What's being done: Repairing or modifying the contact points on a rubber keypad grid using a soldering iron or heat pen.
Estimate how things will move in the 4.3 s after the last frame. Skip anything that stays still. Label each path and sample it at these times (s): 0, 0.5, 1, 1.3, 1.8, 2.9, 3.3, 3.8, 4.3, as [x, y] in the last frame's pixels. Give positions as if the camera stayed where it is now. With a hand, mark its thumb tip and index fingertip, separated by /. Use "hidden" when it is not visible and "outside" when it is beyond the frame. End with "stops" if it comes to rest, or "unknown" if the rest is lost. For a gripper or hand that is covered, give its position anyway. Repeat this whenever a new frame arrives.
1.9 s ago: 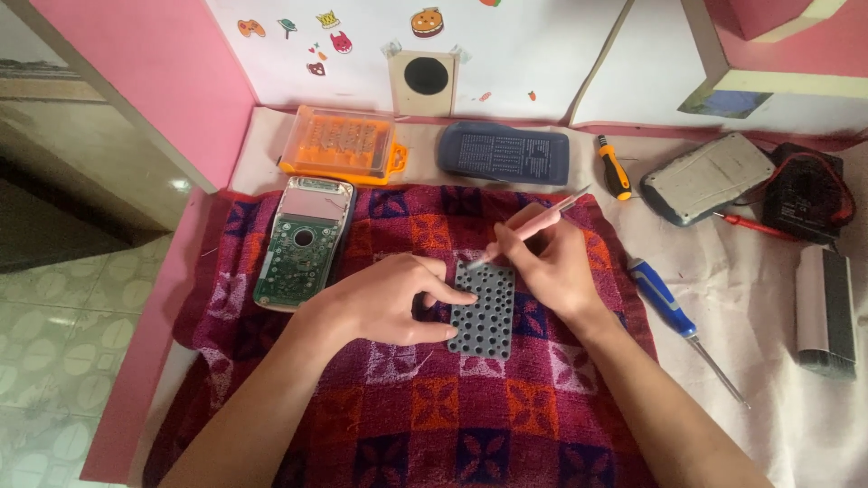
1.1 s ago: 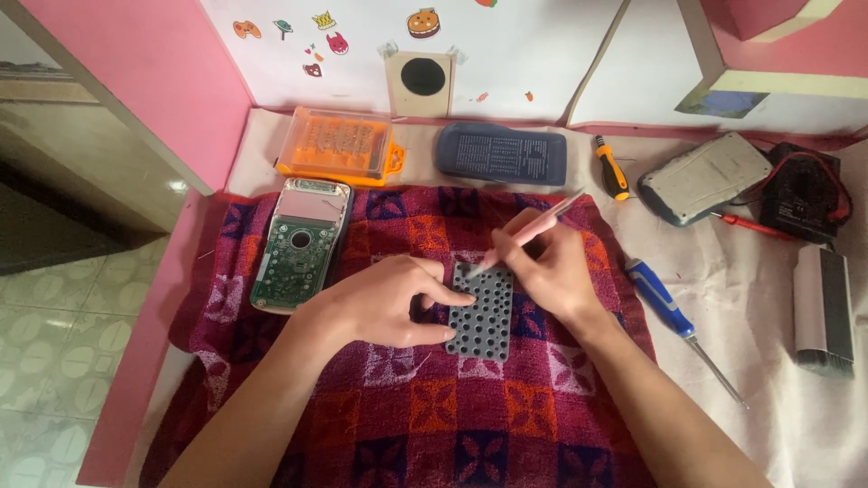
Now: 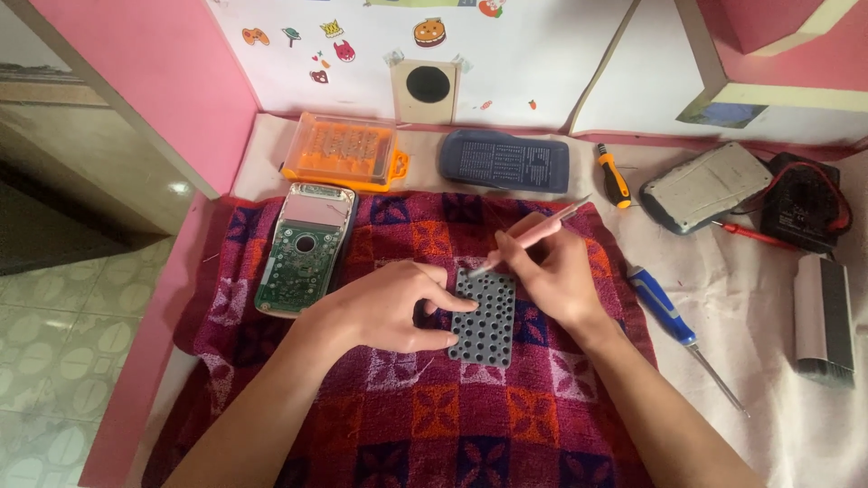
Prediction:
right hand: [498, 236]/[494, 246] [500, 239]/[495, 245] [495, 240]/[494, 248] [500, 235]/[500, 241] [504, 239]/[503, 249] [493, 246]/[488, 256] [487, 251]/[484, 259] [498, 233]/[495, 247] [501, 236]/[497, 250]

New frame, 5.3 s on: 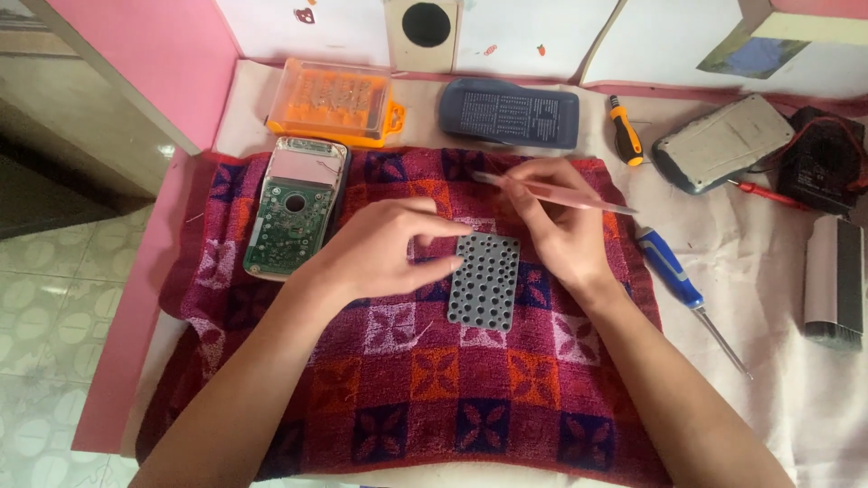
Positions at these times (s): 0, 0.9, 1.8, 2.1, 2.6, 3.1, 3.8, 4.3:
pink pen-shaped tool: [556, 194] [540, 213] [542, 214] [552, 209] [553, 209] [547, 214] [545, 210] [555, 203]
left hand: [459, 266]/[471, 238] [449, 254]/[452, 253] stops
right hand: [507, 185]/[505, 178] [479, 226]/[488, 217] [481, 226]/[491, 217] [489, 219]/[498, 215] [490, 220]/[500, 219] [488, 234]/[495, 233] [485, 228]/[492, 227] [493, 212]/[502, 211]

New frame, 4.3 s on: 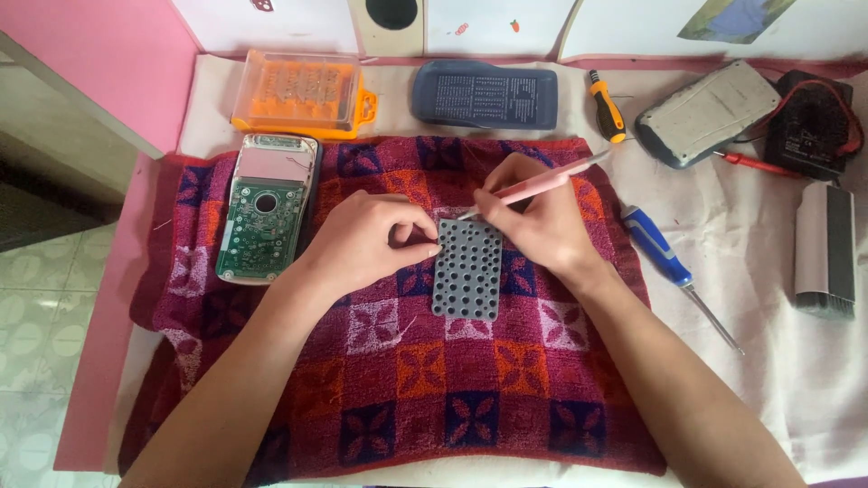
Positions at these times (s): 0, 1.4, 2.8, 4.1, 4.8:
pink pen-shaped tool: [533, 186] [553, 162] [548, 196] stops
left hand: [427, 255]/[430, 245] [432, 253]/[433, 248] [456, 275]/[463, 258] stops
right hand: [470, 199]/[479, 197] [495, 170]/[501, 173] [483, 217]/[489, 211] [487, 204]/[495, 200] [488, 215]/[495, 214]

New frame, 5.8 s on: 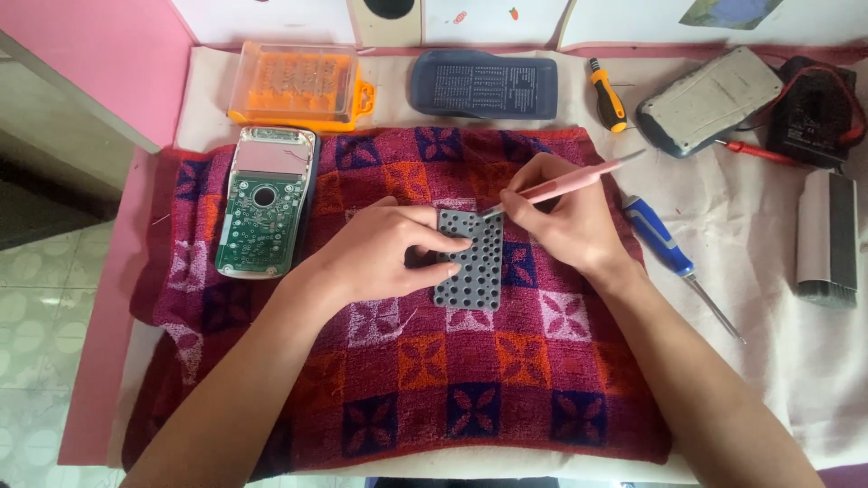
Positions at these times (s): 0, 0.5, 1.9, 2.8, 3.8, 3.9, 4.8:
pink pen-shaped tool: [562, 183] [559, 187] [542, 194] [566, 181] stops
right hand: [494, 203]/[502, 199] [492, 207]/[501, 203] [479, 215]/[485, 210] [499, 201]/[507, 197] [498, 202]/[508, 195] [505, 201]/[513, 195] [499, 207]/[508, 201]

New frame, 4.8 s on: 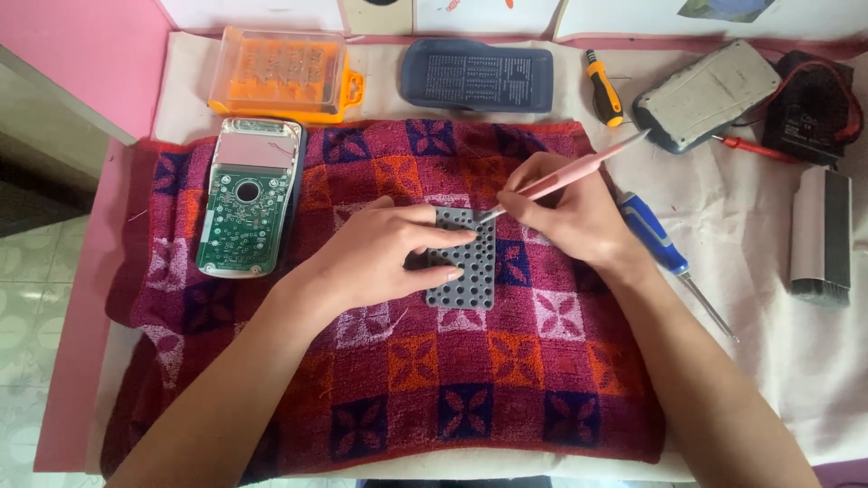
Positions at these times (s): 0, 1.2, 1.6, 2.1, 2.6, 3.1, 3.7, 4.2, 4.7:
right hand: [494, 204]/[503, 196] [495, 197]/[504, 193] [508, 191]/[517, 189] [505, 201]/[511, 195] [506, 196]/[515, 189] [499, 197]/[513, 190] [502, 209]/[509, 202] [505, 205]/[514, 201] [508, 203]/[515, 200]

